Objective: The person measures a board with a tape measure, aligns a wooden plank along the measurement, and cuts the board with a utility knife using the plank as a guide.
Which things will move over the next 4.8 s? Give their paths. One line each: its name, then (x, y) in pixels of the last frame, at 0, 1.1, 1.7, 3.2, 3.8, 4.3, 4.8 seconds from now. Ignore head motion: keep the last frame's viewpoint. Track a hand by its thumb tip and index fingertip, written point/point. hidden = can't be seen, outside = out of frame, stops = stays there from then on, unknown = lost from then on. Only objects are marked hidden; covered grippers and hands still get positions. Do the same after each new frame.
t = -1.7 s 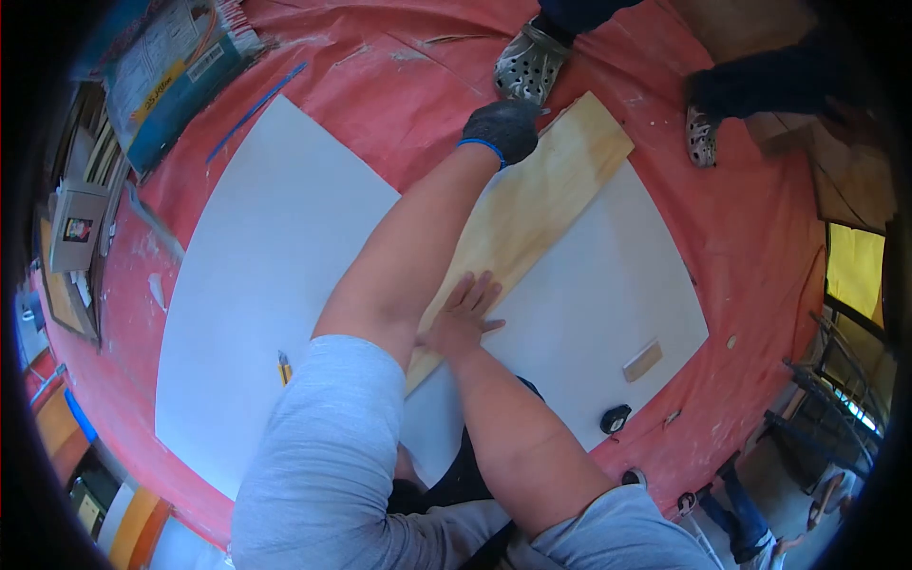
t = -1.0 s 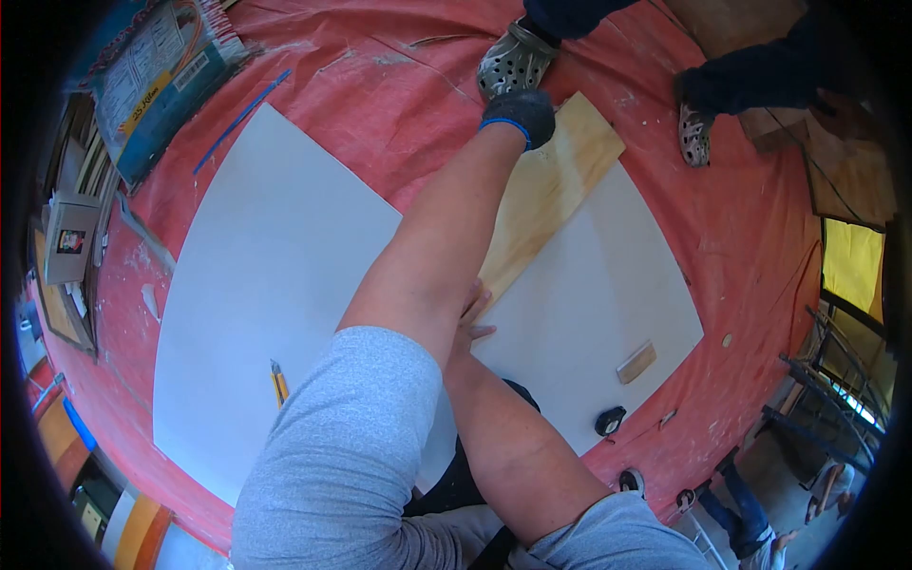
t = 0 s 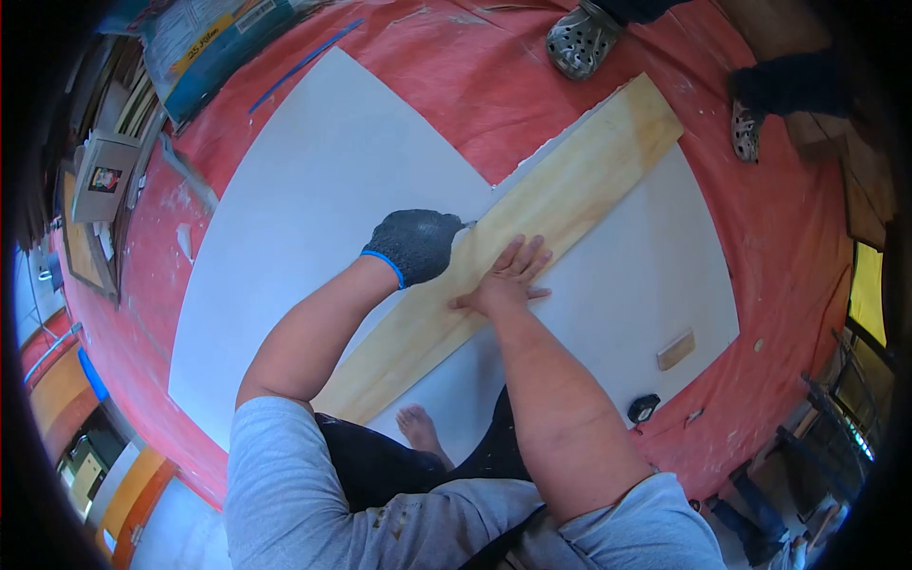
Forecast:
long wooden plank: (482, 259) (482, 259) (461, 286) (479, 385) (479, 385) (423, 386) (414, 416)
dark pen: (467, 224) (292, 252) stops
black tape measure: (643, 409) (643, 409) (643, 409) (643, 409) (643, 401) (585, 364) (488, 377)
left hand: (438, 239)/(451, 229) (308, 288)/(286, 262) (411, 376)/(372, 323) (485, 499)/(405, 460) (371, 414)/(325, 364) (381, 398)/(344, 357) (336, 395)/(328, 393)
right hand: (453, 307)/(526, 238) (455, 308)/(523, 237) outside outside (623, 404)/(660, 386) (576, 388)/(591, 342) (478, 391)/(493, 353)

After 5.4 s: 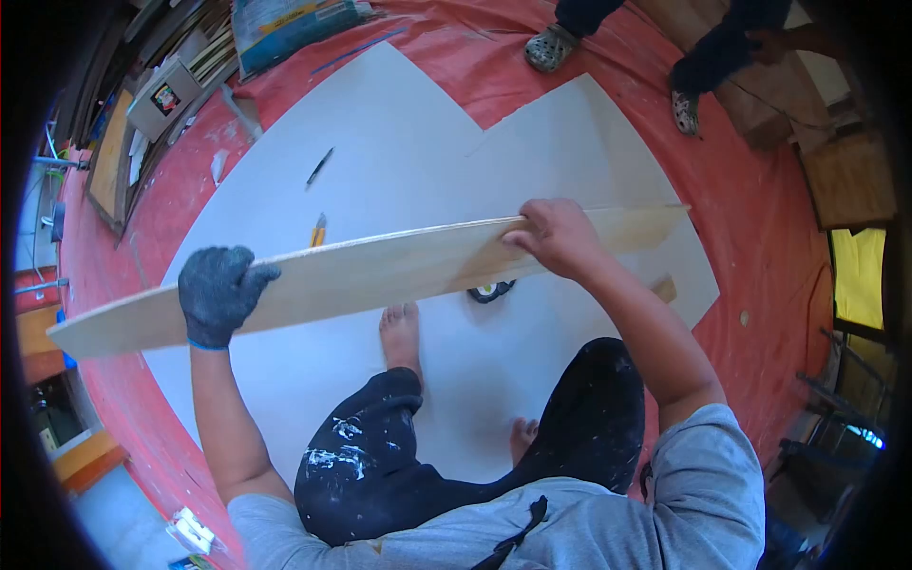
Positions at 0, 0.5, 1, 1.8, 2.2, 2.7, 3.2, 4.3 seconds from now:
long wooden plank: (399, 268) (520, 207) (540, 216) (547, 209) (554, 227) (549, 224) (545, 216) (551, 229)
left hand: (268, 268)/(242, 264) (515, 141)/(489, 121) (508, 196)/(465, 193) (517, 215)/(514, 209) (514, 212)/(496, 206) (517, 216)/(492, 198) (516, 215)/(494, 194) (517, 216)/(487, 184)
right hand: (505, 239)/(526, 216) (636, 270)/(652, 284) (648, 327)/(658, 345) (636, 310)/(648, 319) (623, 307)/(650, 299) (594, 322)/(630, 290) stops

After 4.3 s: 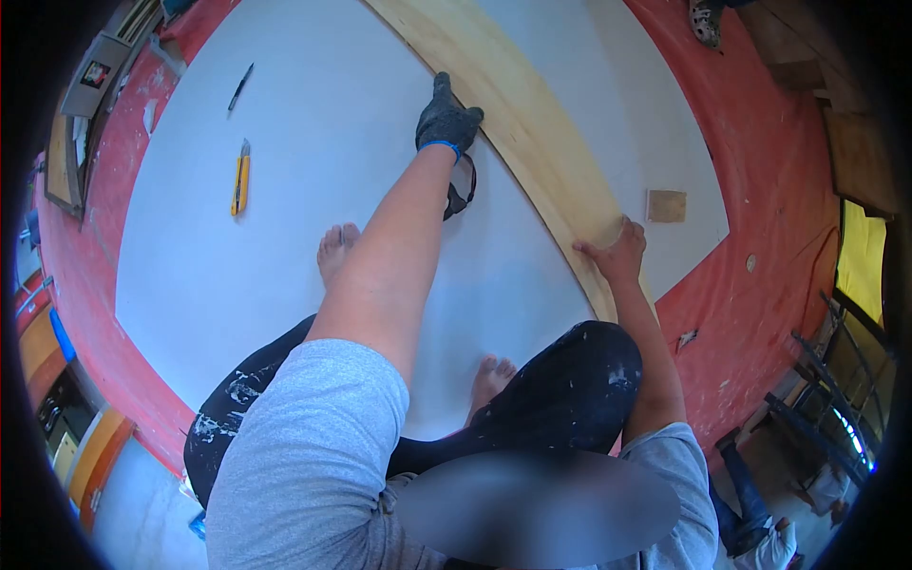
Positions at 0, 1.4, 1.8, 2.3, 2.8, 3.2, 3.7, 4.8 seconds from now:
long wooden plank: (527, 131) (500, 91) (517, 111) stops
dark pen: (241, 87) (241, 87) (241, 87) (241, 87) (236, 85) (345, 61) (400, 54) (521, 199)
black tape measure: (452, 202) (452, 202) (452, 202) (378, 184) (335, 191) stops
left hand: (477, 114)/(438, 76) (474, 114)/(442, 93) (316, 54)/(294, 48) (395, 205)/(383, 182) (235, 101)/(229, 99) (324, 84)/(324, 82) (396, 67)/(391, 74) (530, 215)/(520, 213)
right hand: (576, 248)/(626, 217) (527, 164)/(536, 125) stops

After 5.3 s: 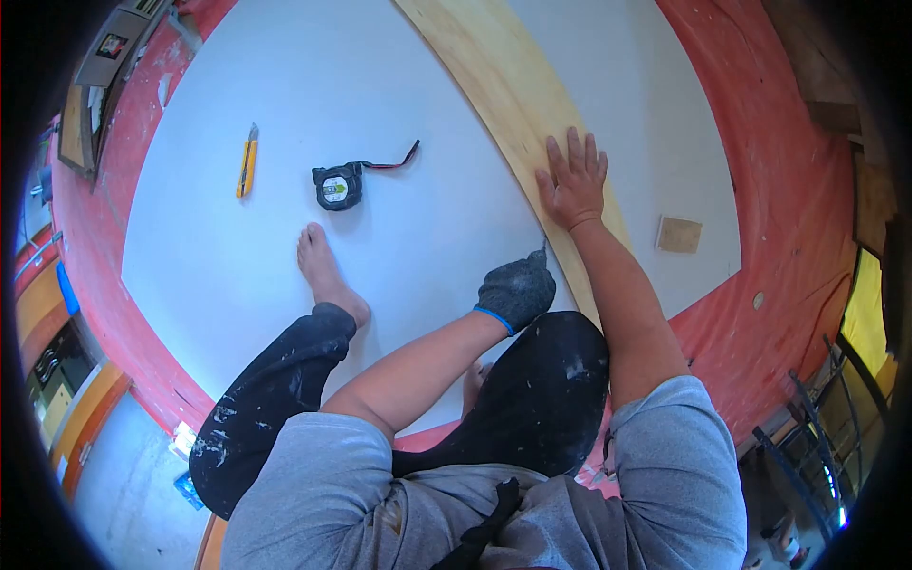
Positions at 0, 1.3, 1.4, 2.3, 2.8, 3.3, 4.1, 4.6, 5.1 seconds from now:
long wooden plank: (533, 121) (533, 121) (533, 121) (533, 121) (533, 121) (533, 121) (541, 102) (593, 152) (723, 224)
dark pen: (543, 248) (462, 97) (481, 134) (474, 149) (430, 50) (415, 51) (396, 182) (278, 183) (279, 185)
left hand: (541, 274)/(535, 267) (460, 117)/(457, 120) (484, 155)/(479, 155) (478, 181)/(470, 166) (429, 72)/(426, 69) (426, 76)/(418, 69) (368, 202)/(370, 195) (229, 245)/(249, 216) (257, 219)/(264, 199)

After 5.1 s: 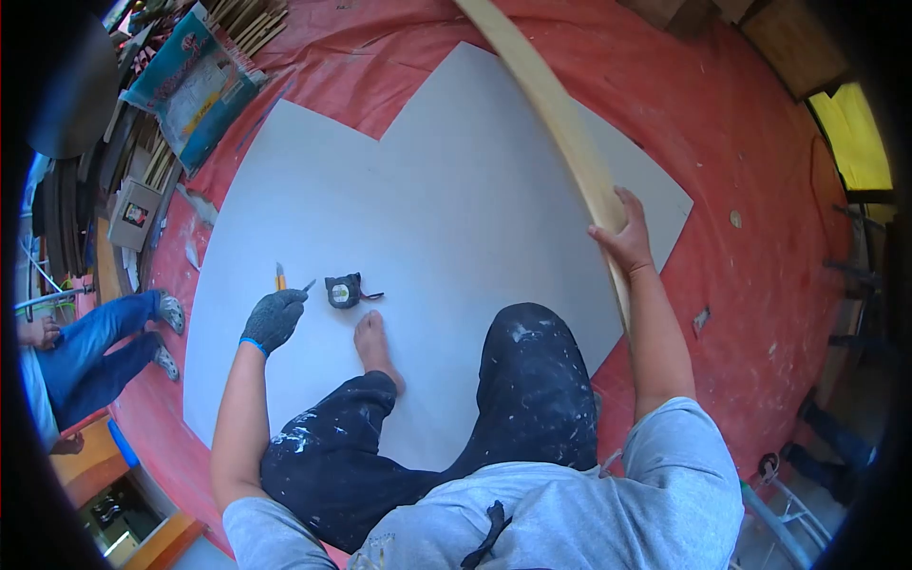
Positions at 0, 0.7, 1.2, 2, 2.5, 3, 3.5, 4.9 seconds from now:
long wooden plank: (587, 168) (672, 223) (653, 219) stops
dark pen: (308, 286) (294, 294) (292, 286) (235, 346) (290, 286) (299, 313) (256, 256) (248, 257)
small brown board offcut: (612, 210) (612, 210) (612, 210) (544, 291) (630, 273) (572, 318) (527, 292) (345, 249)
left hand: (298, 308)/(300, 298) (298, 320)/(296, 308) (296, 308)/(301, 301) (257, 362)/(243, 351) (297, 300)/(290, 293) (299, 328)/(298, 327) (260, 264)/(257, 270) (359, 268)/(326, 250)
right hand: (589, 231)/(618, 189) (645, 277)/(680, 252) (621, 262)/(655, 236) (542, 308)/(560, 278) (616, 277)/(646, 275) (554, 325)/(598, 296) (509, 289)/(552, 273) (433, 284)/(455, 231)

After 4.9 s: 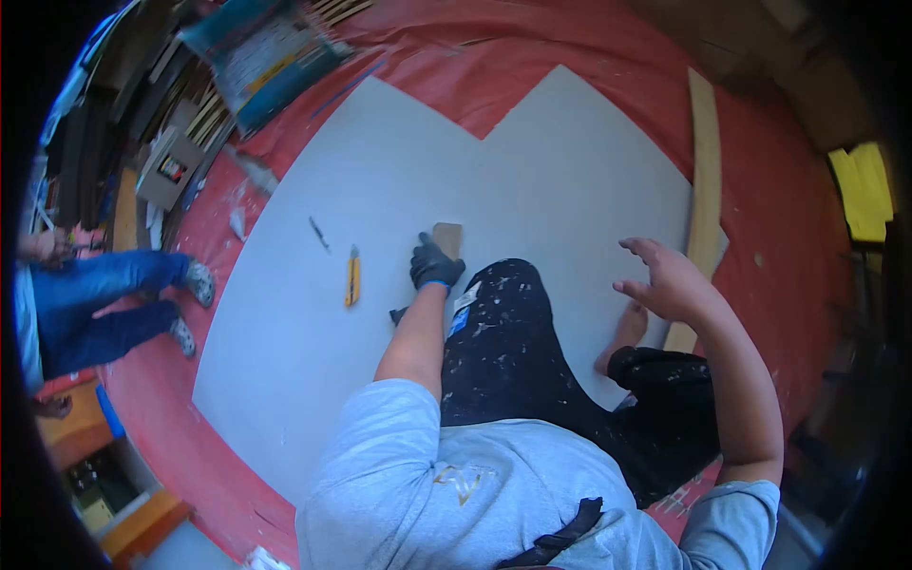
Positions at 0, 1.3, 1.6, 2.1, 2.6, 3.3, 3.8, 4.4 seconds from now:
small brown board offcut: (447, 241) (526, 157) (532, 160) (526, 160) (526, 159) (493, 155) (485, 154) (369, 214)
left hand: (462, 261)/(424, 238) (529, 176)/(535, 174) (554, 192)/(540, 184) (527, 177)/(533, 175) (545, 189)/(535, 183) (520, 182)/(503, 180) (514, 181)/(493, 179) (397, 253)/(395, 240)
right hand: (618, 286)/(627, 245) (650, 312)/(653, 263) (657, 315)/(659, 269) (657, 322)/(659, 271) (656, 338)/(655, 302) (655, 362)/(660, 334) (652, 368)/(656, 334) (684, 358)/(678, 327)

